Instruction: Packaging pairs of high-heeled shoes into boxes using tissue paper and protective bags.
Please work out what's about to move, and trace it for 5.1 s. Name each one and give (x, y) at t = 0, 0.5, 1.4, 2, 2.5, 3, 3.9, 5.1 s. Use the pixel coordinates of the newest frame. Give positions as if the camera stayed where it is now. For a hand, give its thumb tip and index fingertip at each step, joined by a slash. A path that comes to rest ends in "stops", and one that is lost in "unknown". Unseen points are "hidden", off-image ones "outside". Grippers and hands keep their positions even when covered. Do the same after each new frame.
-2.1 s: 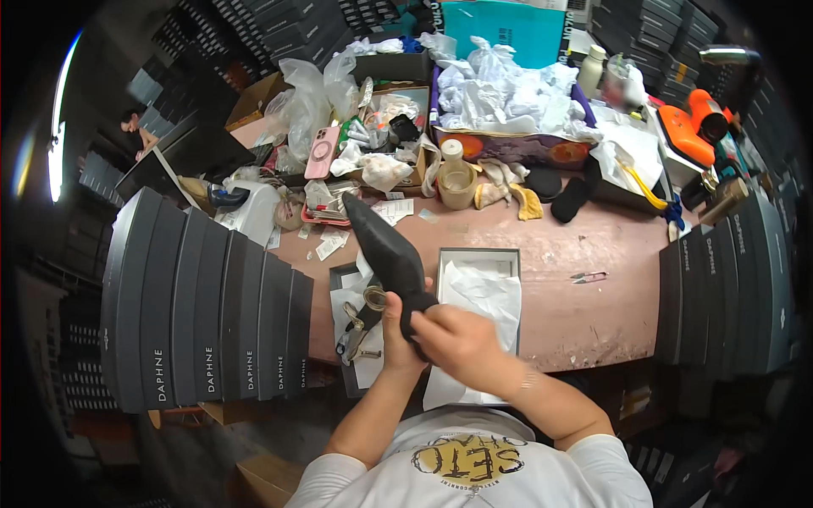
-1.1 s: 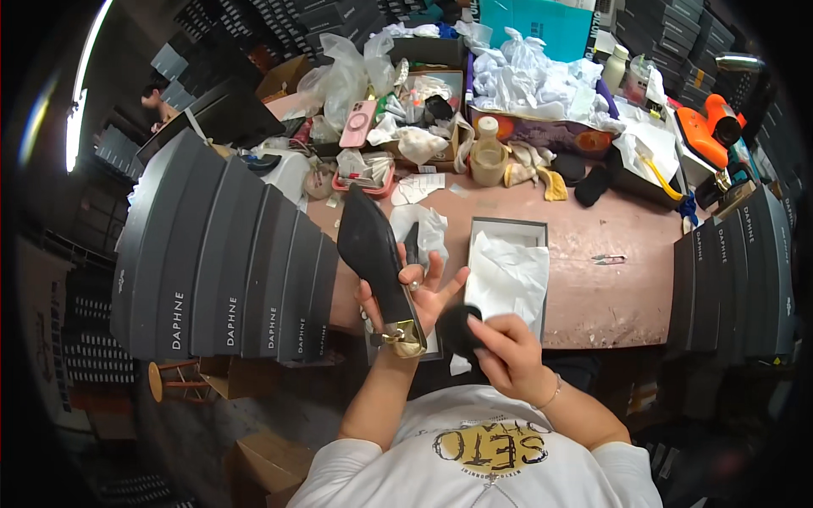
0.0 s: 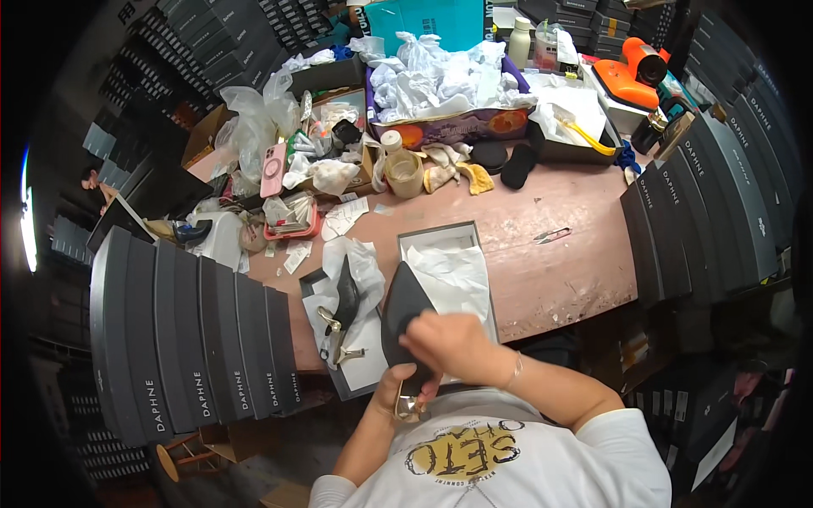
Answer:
black pointed high-heeled shoe with gold heel: (406, 317) (442, 323) (448, 300) (448, 300) (448, 300) (448, 300) (448, 300) (453, 293)
black pointed high-heeled shoe with gold heel: (342, 311) (342, 311) (337, 303) (360, 299) (342, 302) (329, 308) (335, 307) (354, 310)
black peanut-shaped sponge: (459, 284) (468, 261) (451, 309) (455, 340) (376, 346) (398, 395) (506, 233) (506, 220)
left hand: (406, 367)/(433, 373) (443, 375)/(457, 360) (349, 311)/(352, 304) (364, 311)/(368, 305) (329, 308)/(353, 310) (314, 332)/(337, 295) (343, 321)/(330, 309) (443, 322)/(440, 316)
right hand: (408, 325)/(424, 319) (466, 245)/(470, 246) (443, 313)/(439, 301) (443, 347)/(435, 327) (393, 373)/(369, 359) (408, 402)/(387, 386) (498, 264)/(501, 229) (461, 350)/(459, 296)

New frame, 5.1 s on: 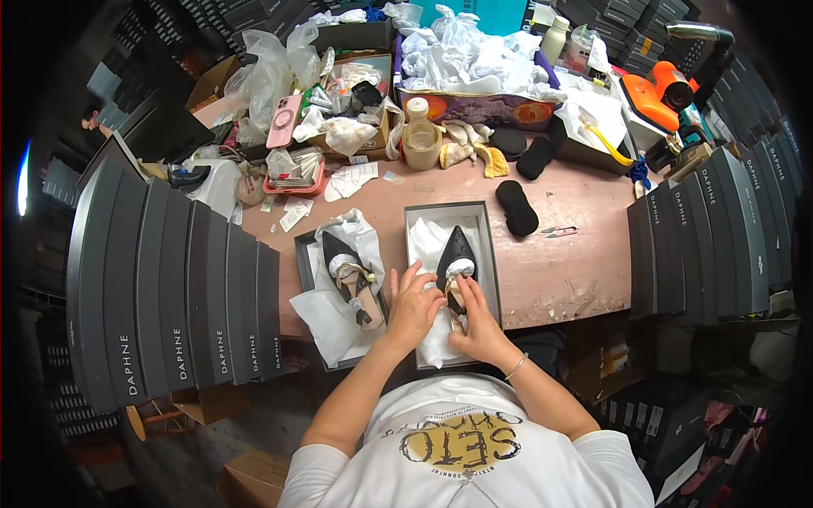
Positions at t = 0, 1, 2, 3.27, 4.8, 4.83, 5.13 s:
black pointed high-heeled shoe with gold heel: (456, 273) (469, 304) (468, 325) (472, 332) (555, 297) (547, 302) (490, 273)
small pink thread snips: (560, 231) (560, 231) (515, 317) (492, 333) (544, 251) stops
white protective shoe bag: (428, 248) (428, 248) (428, 248) (428, 248) (452, 115) (459, 126) (499, 207)
left hand: (442, 302)/(440, 295) (474, 318)/(474, 293) (468, 342)/(467, 321) (473, 350)/(472, 330) (429, 172)/(423, 166) (431, 185)/(431, 170) (431, 282)/(435, 259)
right hand: (456, 333)/(462, 277) (484, 344)/(483, 282) (523, 313)/(516, 300) (500, 330)/(503, 318) (592, 338)/(544, 298) (589, 348)/(543, 298) (489, 278)/(482, 268)

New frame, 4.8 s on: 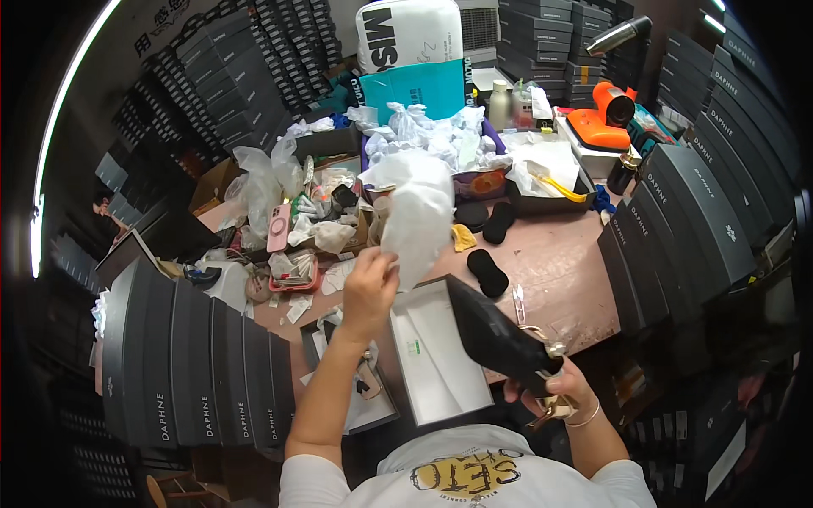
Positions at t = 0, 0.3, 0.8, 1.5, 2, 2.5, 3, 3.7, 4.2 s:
black pointed high-heeled shoe with gold heel: (506, 345) (464, 333) (471, 338) (447, 299) (382, 296) (494, 329) (532, 341) (425, 357) hidden
white protective shoe bag: (417, 216) (465, 276) (444, 290) (456, 324) (389, 307) (482, 327) (524, 356) (427, 377) (421, 390)
white tissue paper sheet: (441, 353) (441, 353) (441, 353) (441, 353) (441, 353) (441, 353) (458, 364) (484, 314) (447, 360)
left hand: (396, 270)/(393, 259) (413, 349)/(411, 328) (433, 353)/(445, 329) (431, 372)/(425, 342) (384, 333)/(371, 321) (490, 382)/(450, 345) (457, 342)/(471, 327) (451, 313)/(461, 309) (444, 359)/(445, 355)
right hand: (546, 375)/(503, 343) (462, 337)/(457, 331) (472, 326)/(461, 319) (433, 361)/(431, 331) (487, 362)/(489, 327) (522, 351)/(504, 328) (526, 373)/(503, 340) (446, 388)/(451, 355) (447, 406)/(439, 369)

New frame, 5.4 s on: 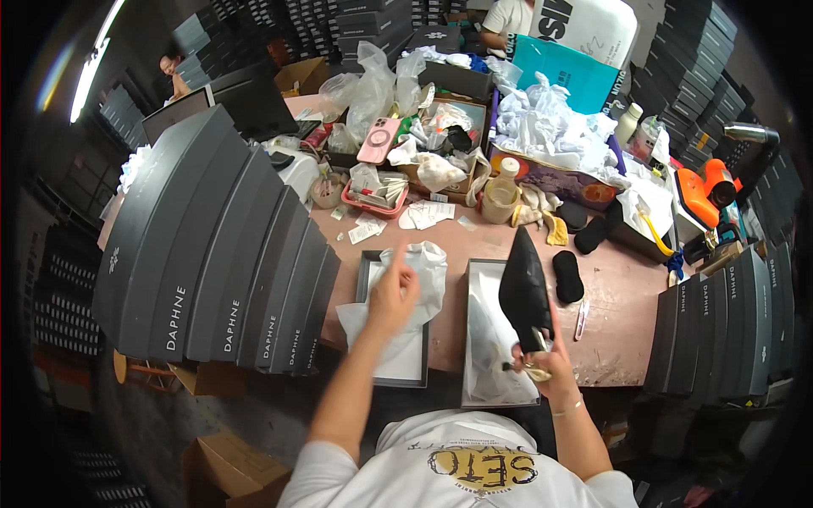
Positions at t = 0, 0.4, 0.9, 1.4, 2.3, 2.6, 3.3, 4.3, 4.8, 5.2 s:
black pointed high-heeled shoe with gold heel: (527, 302) (590, 330) (535, 326) (528, 333) (369, 253) (507, 342) (581, 330) hidden hidden hidden
white protective shoe bag: (409, 290) (528, 238) (535, 302) (540, 297) (427, 288) (585, 342) (600, 330) (535, 315) hidden hidden
grey DAPHNE shoebox lid: (394, 324) (394, 324) (394, 324) (394, 324) (394, 324) (394, 324) (394, 324) (410, 294) (517, 328) (491, 334)
left hand: (424, 282)/(419, 257) (491, 240)/(487, 244) (454, 319)/(477, 295) (485, 359)/(523, 325) (371, 314)/(351, 278) (449, 303)/(434, 247) (491, 352)/(502, 346) (412, 328)/(396, 288) (482, 352)/(459, 317) (457, 343)/(460, 336)
right hand: (535, 356)/(546, 300) (609, 387)/(598, 323) (549, 331)/(521, 316) (546, 327)/(521, 321) (445, 380)/(433, 354) (511, 398)/(503, 332) (586, 350)/(577, 329) (501, 365)/(505, 357) (541, 357)/(540, 355) (515, 357)/(513, 353)

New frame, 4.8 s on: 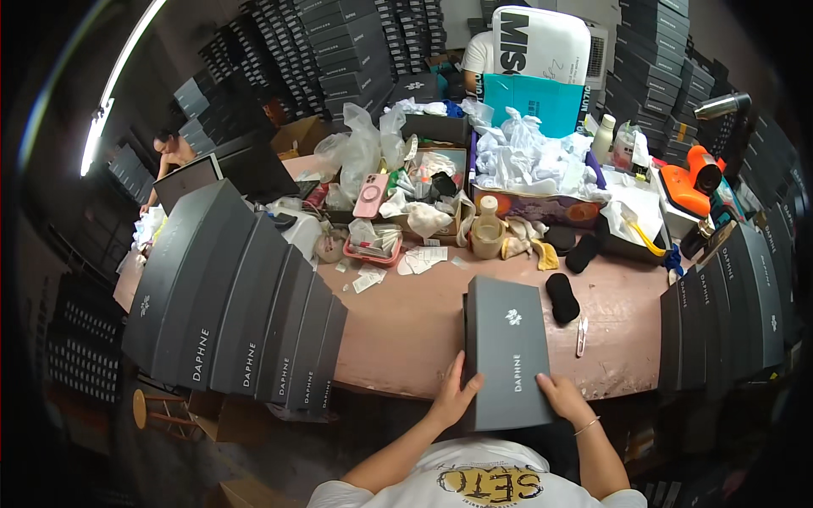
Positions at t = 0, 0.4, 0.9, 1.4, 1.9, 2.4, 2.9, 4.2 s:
grey shoebox base with white interior: (506, 359) (488, 366) (744, 295) hidden hidden hidden hidden hidden
grey DAPHNE shoebox lid: (511, 353) (491, 364) (750, 279) hidden hidden hidden hidden hidden
grey DAPHNE shoebox lid: (175, 282) (175, 282) (175, 282) (175, 282) (267, 294) (506, 346) (502, 342) (376, 365)
grey shoebox base with white interior: (218, 295) (218, 295) (218, 295) (218, 295) (274, 311) (471, 352) (502, 359) (502, 347)
left hand: (480, 380)/(456, 351) (458, 375)/(463, 369) (602, 400)/(620, 316) (146, 405)/(113, 365) (267, 406)/(226, 351) (458, 361)/(461, 354) (455, 369)/(445, 350) (450, 356)/(465, 344)
right hand: (540, 377)/(542, 376) (517, 381)/(516, 378) (784, 315)/(773, 297) (694, 279)/(696, 241) (391, 312)/(357, 298) (537, 371)/(526, 372) (544, 361)/(543, 342) (481, 363)/(486, 346)

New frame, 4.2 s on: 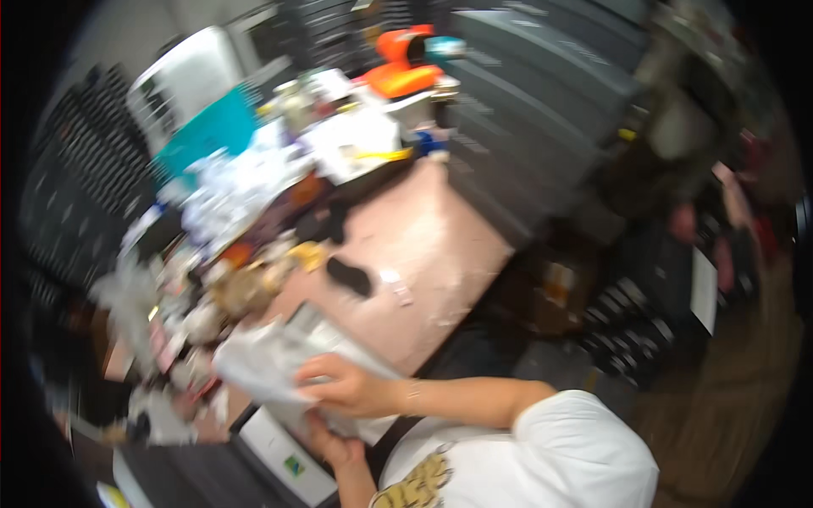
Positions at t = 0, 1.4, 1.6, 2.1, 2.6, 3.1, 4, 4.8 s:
black pointed high-heeled shoe with gold heel: hidden (345, 436) (358, 432) (335, 405) (348, 362) (347, 412) (312, 414) (335, 445)
white protective shoe bag: (273, 366) (301, 416) (305, 398) (287, 394) (265, 411) (251, 453) stops
left hand: (304, 415)/(312, 389) (299, 421)/(312, 398) (306, 416)/(322, 393) (303, 415)/(292, 398) (199, 463)/(194, 440) (331, 416)/(327, 394) (360, 439)/(315, 414) (295, 432)/(290, 419)
right hand: (319, 407)/(306, 394) (328, 387)/(326, 374) (329, 385)/(327, 378) (345, 412)/(327, 386) (353, 375)/(333, 340) (355, 403)/(329, 378) (329, 434)/(313, 408) (334, 470)/(331, 455)

